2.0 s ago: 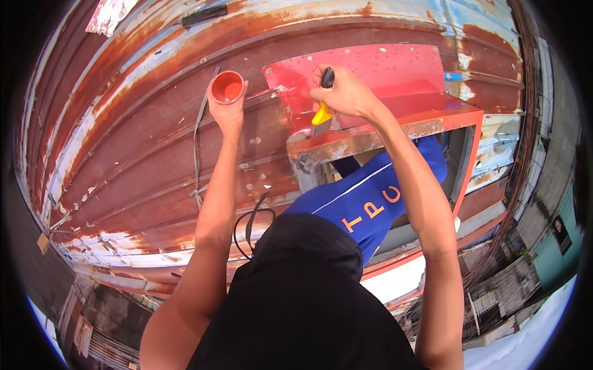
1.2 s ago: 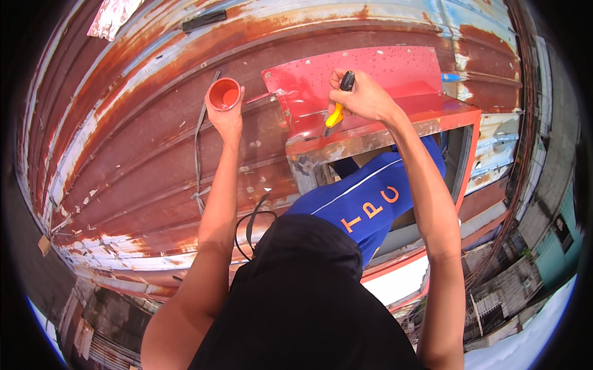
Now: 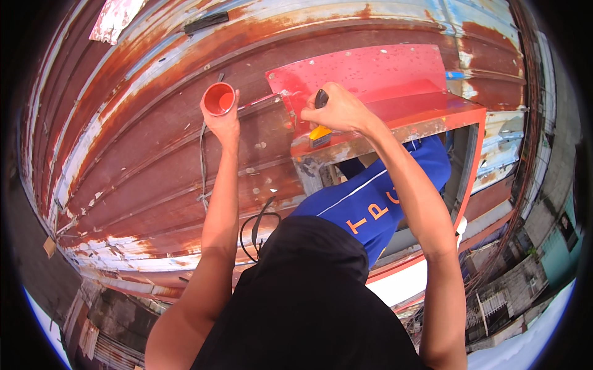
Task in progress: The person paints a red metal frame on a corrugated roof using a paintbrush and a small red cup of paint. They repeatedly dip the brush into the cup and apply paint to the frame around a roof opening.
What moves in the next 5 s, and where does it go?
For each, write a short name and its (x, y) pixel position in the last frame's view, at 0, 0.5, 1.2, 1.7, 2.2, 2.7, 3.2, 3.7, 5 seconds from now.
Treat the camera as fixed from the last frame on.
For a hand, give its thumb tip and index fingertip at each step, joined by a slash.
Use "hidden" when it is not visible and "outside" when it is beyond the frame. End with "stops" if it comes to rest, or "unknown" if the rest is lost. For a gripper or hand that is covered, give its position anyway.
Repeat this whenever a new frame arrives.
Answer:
small red paint cup: (220, 99) (220, 100) (214, 106) (211, 104) (216, 93) (217, 93) (218, 90) (220, 92) (224, 85)
paintbrush with yellow and black handle: (320, 129) (303, 135) (312, 137) (347, 128) (363, 135) (330, 126) (364, 117) (367, 106) (354, 112)
left hand: (237, 92)/(214, 91) (240, 94)/(217, 93) (232, 98)/(208, 98) (229, 97)/(205, 96) (235, 87)/(212, 86) (238, 84)/(214, 84) (240, 81)/(215, 81) (241, 84)/(217, 84) (246, 78)/(222, 76)
right hand: (306, 115)/(321, 119) (297, 120)/(307, 130) (315, 122)/(322, 112) (347, 108)/(355, 104) (363, 112)/(369, 130) (317, 106)/(333, 118) (350, 98)/(361, 109) (353, 89)/(364, 98) (345, 80)/(359, 101)

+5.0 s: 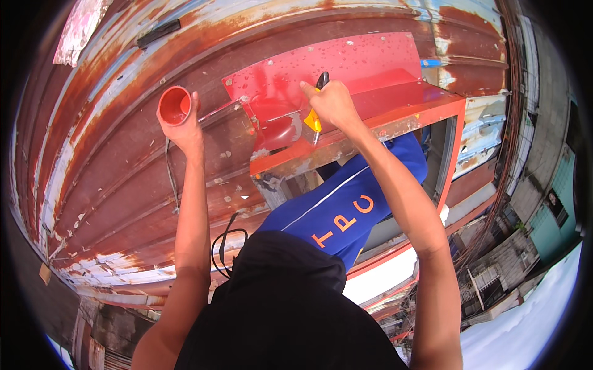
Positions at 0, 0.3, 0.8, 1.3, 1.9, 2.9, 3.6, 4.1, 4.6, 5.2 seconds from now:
small red paint cup: (175, 105) (176, 106) (175, 107) (183, 101) (189, 101) (197, 91) (287, 129) (309, 167) (297, 158) (308, 218)
paintbrush with yellow and black handle: (314, 117) (300, 118) (335, 114) (300, 123) (399, 117) (417, 123) (344, 229) (370, 288) (403, 240) (346, 302)
left hand: (196, 95)/(172, 96) (197, 95)/(173, 97) (195, 95)/(171, 96) (206, 90)/(181, 90) (208, 92)/(184, 92) (224, 82)/(198, 77) (313, 136)/(285, 97) (327, 165)/(307, 137) (323, 163)/(295, 130) (330, 205)/(308, 202)
right hand: (302, 83)/(320, 104) (272, 116)/(306, 110) (321, 88)/(337, 105) (284, 102)/(301, 111) (385, 105)/(393, 111) (410, 121)/(415, 126) (374, 240)/(347, 220) (424, 291)/(378, 277) (461, 244)/(431, 250) (394, 303)/(352, 288)

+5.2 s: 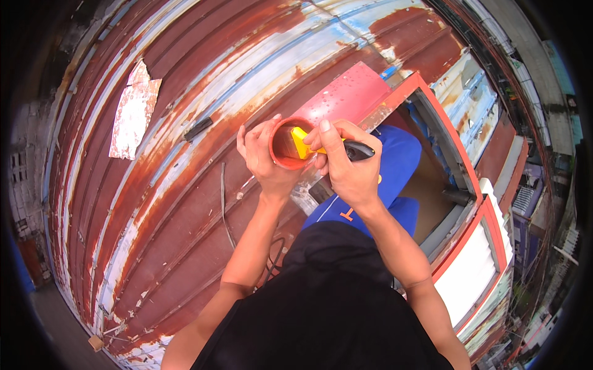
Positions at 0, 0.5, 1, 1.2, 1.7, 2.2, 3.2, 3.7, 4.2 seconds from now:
small red paint cup: (293, 143) (301, 150) (306, 145) (302, 136) (237, 149) (237, 155) (240, 158) stops
paintbrush with yellow and black handle: (307, 144) (320, 150) (339, 146) (344, 136) (353, 93) (310, 128) (312, 133) (308, 145) (305, 144)
left hand: (307, 140)/(278, 120) (318, 147)/(287, 124) (327, 146)/(294, 118) (319, 140)/(290, 115) (249, 145)/(231, 143) (250, 147)/(234, 154) stops
right hand: (325, 122)/(311, 141) (332, 135)/(321, 150) (376, 123)/(360, 139) (380, 121)/(369, 133) (374, 72)/(367, 82) (304, 117)/(309, 124) (308, 123)/(313, 126) (298, 142)/(306, 140) (293, 140)/(303, 139)

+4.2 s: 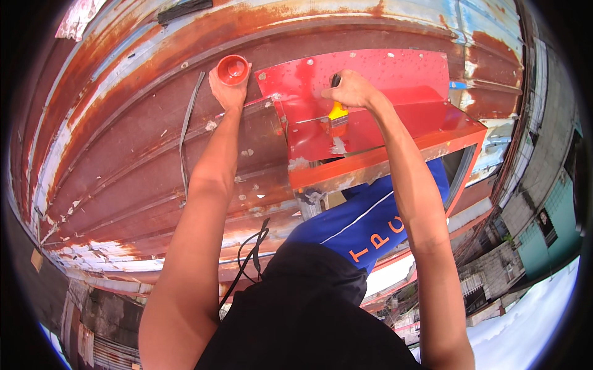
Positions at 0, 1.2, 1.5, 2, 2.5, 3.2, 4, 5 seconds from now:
paintbrush with yellow and black handle: (337, 110) (336, 107) (337, 122) (338, 110) (338, 118) (332, 111) (327, 105) (334, 130)
left hand: (251, 68)/(225, 66) (228, 102)/(223, 114) (239, 111)/(230, 120) (240, 108)/(230, 120) (239, 109)/(234, 120) (240, 109)/(230, 123) (240, 111)/(232, 122) (231, 126)/(228, 135)
right hand: (326, 97)/(336, 99) (337, 98)/(342, 96) (332, 111)/(340, 108) (333, 105)/(341, 102) (331, 109)/(336, 104) (326, 101)/(334, 96) (321, 95)/(331, 90) (321, 113)/(333, 112)

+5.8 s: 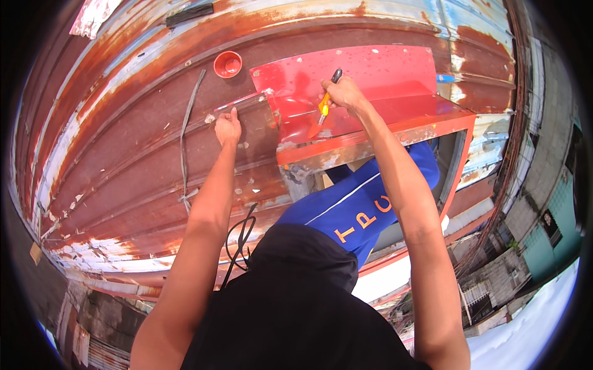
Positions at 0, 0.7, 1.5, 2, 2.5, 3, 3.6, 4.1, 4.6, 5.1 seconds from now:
paintbrush with yellow and black handle: (324, 105) (324, 108) (346, 106) (296, 118) (288, 127) (284, 139) (282, 135) (283, 121) (287, 137) (284, 127)
left hand: (235, 110)/(232, 121) (237, 143)/(238, 156) (234, 143)/(235, 155) (230, 144)/(232, 155) (229, 145)/(231, 157) (222, 142)/(224, 153) (223, 140)/(224, 151) (221, 141)/(222, 152) (222, 142)/(225, 151) (222, 137)/(224, 147)
right hand: (322, 81)/(324, 93) (315, 84)/(320, 97) (325, 82)/(337, 92) (284, 92)/(290, 106) (270, 120)/(275, 117) (279, 127)/(288, 127) (271, 122)/(287, 121) (275, 117)/(289, 115) (276, 126)/(286, 121) (278, 123)/(290, 120)

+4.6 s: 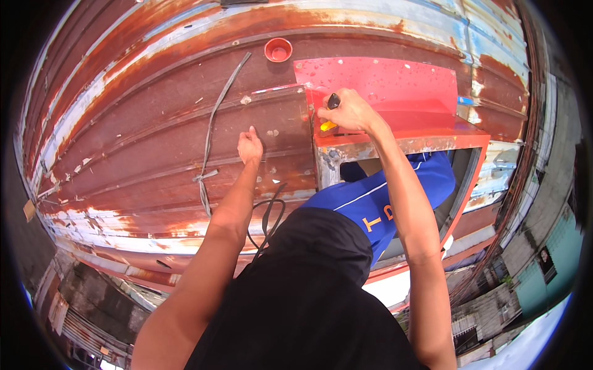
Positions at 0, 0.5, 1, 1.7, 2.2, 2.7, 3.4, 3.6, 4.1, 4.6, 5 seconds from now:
paintbrush with yellow and black handle: (328, 123) (328, 113) (331, 118) (328, 116) (403, 111) (467, 168) (473, 231) (461, 262) (441, 276) (434, 281) (431, 282)
left hand: (252, 126)/(251, 137) (253, 122)/(252, 132) (252, 115)/(250, 126) (255, 99)/(250, 109) (251, 91)/(245, 101) (261, 71)/(250, 78) (423, 142)/(427, 138) (422, 141)/(426, 137) (419, 133)/(422, 129) (419, 141)/(428, 136) (420, 138)/(427, 134)
right hand: (321, 111)/(328, 110) (324, 108)/(333, 108) (320, 105)/(330, 107) (323, 106)/(332, 110) (424, 100)/(404, 110) (488, 176)/(473, 170) (479, 248)/(474, 238) (464, 278)/(461, 269) (443, 291)/(441, 284) (434, 296)/(433, 288) (430, 297)/(430, 289)

